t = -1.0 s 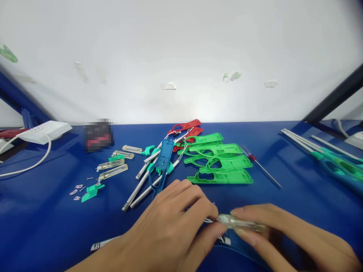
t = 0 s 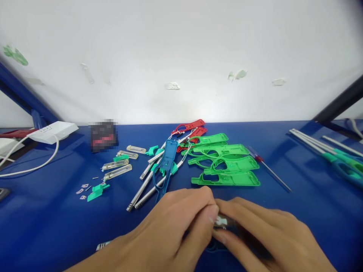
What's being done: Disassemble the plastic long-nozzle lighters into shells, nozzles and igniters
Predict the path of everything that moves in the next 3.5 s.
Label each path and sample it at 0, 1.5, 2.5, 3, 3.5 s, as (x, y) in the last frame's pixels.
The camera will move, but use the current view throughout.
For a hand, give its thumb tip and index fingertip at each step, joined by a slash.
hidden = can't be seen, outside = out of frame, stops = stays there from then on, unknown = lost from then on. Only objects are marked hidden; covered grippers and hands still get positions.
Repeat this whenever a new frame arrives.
clear plastic fuel tank: (223, 223) (204, 194) (123, 184) stops
blue lighter shell half: (218, 246) (218, 246) (218, 246) (233, 232) (241, 224)
metal nozzle with green collar and wires: (153, 232) (141, 237) (141, 237) (169, 228) (175, 218)
left hand: (215, 210)/(208, 233) (121, 142)/(116, 151) (116, 148)/(107, 159) (190, 242)/(183, 231) (193, 209)/(198, 221)
right hand: (225, 228)/(217, 232) (185, 200)/(185, 183) (198, 178)/(214, 168) unknown

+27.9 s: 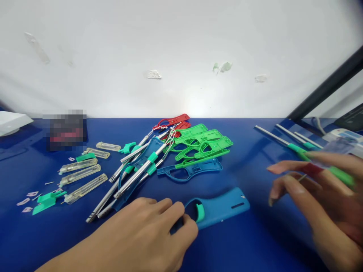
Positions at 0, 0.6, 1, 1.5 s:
blue long-nozzle lighter with green trigger: (205, 212) (205, 212) (205, 212) (204, 220)
screwdriver with clear purple handle: (337, 161) (256, 177) (266, 180) hidden
right hand: (287, 185)/(299, 157) (237, 195)/(243, 201) (251, 197)/(248, 198) unknown

